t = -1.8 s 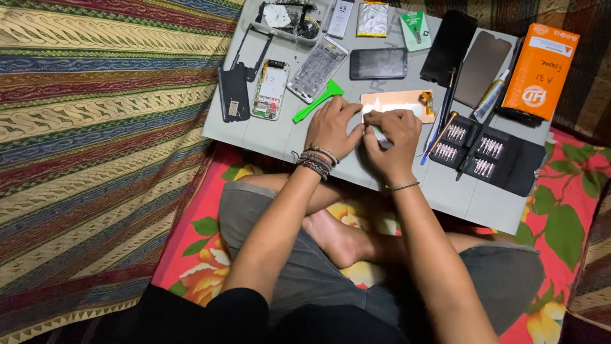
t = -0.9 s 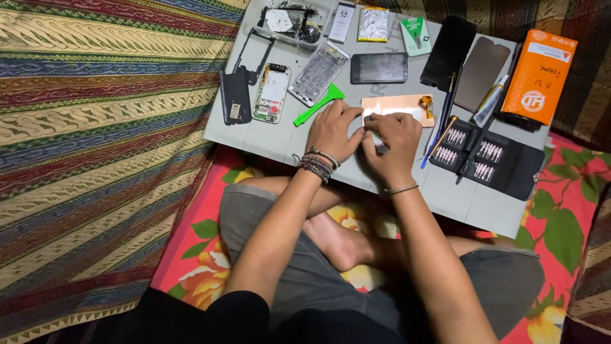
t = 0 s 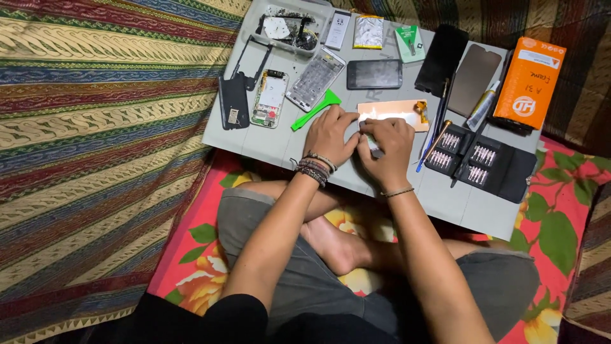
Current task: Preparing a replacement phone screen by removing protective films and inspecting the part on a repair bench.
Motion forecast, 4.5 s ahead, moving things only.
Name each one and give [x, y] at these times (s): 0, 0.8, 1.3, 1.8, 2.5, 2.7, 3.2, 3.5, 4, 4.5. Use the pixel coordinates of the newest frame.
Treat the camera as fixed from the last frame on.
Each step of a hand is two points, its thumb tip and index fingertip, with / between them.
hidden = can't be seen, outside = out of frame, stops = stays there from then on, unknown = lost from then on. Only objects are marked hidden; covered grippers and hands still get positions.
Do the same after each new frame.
right hand: [362, 137]/[360, 131] [364, 137]/[363, 129] [363, 138]/[361, 129] [365, 136]/[362, 128] [366, 135]/[375, 110] stops

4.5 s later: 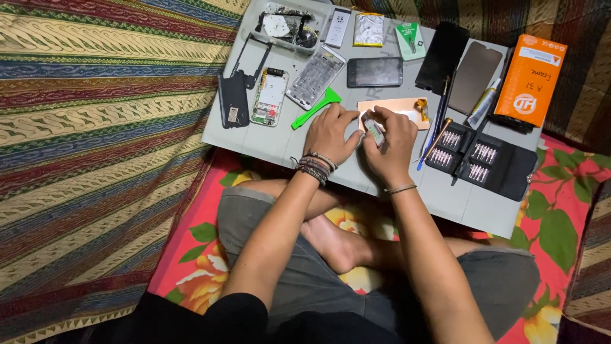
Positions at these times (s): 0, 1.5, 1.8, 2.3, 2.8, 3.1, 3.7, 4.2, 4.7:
right hand: [366, 134]/[373, 109] [368, 131]/[373, 110] [366, 133]/[372, 113] [364, 134]/[369, 118] [364, 136]/[368, 121] [363, 135]/[367, 121] [363, 134]/[366, 121] [362, 131]/[367, 114] [359, 131]/[362, 124]

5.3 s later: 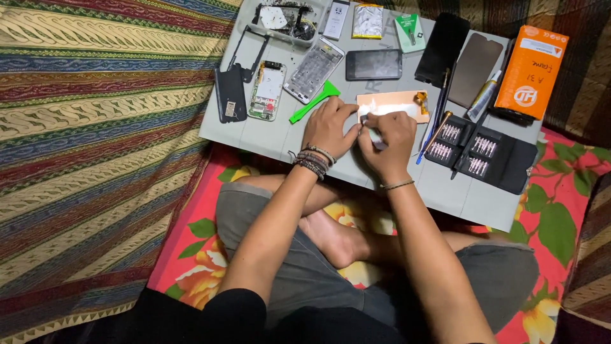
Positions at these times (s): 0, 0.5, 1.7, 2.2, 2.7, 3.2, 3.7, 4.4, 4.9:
small clear container with label: [376, 138] [385, 147] [492, 179] [490, 172] [474, 170] [475, 172] [476, 172] [481, 172] [475, 167]
thin dark-handled brush: [435, 109] [435, 109] [435, 109] [435, 109] [435, 109] [435, 109] [449, 97] [443, 97] [405, 109]
left hand: [357, 126]/[355, 109] [358, 125]/[355, 109] [414, 151]/[406, 144] [447, 140]/[434, 132] [443, 127]/[432, 120] [447, 116]/[434, 116] [442, 107]/[432, 120] [440, 94]/[433, 108] [404, 105]/[402, 73]
right hand: [363, 127]/[365, 125] [373, 141]/[376, 139] [547, 176]/[512, 151] [539, 176]/[506, 157] [471, 153]/[467, 148] [472, 155]/[466, 151] [475, 156]/[469, 152] [480, 158]/[472, 153] [469, 156]/[468, 151]

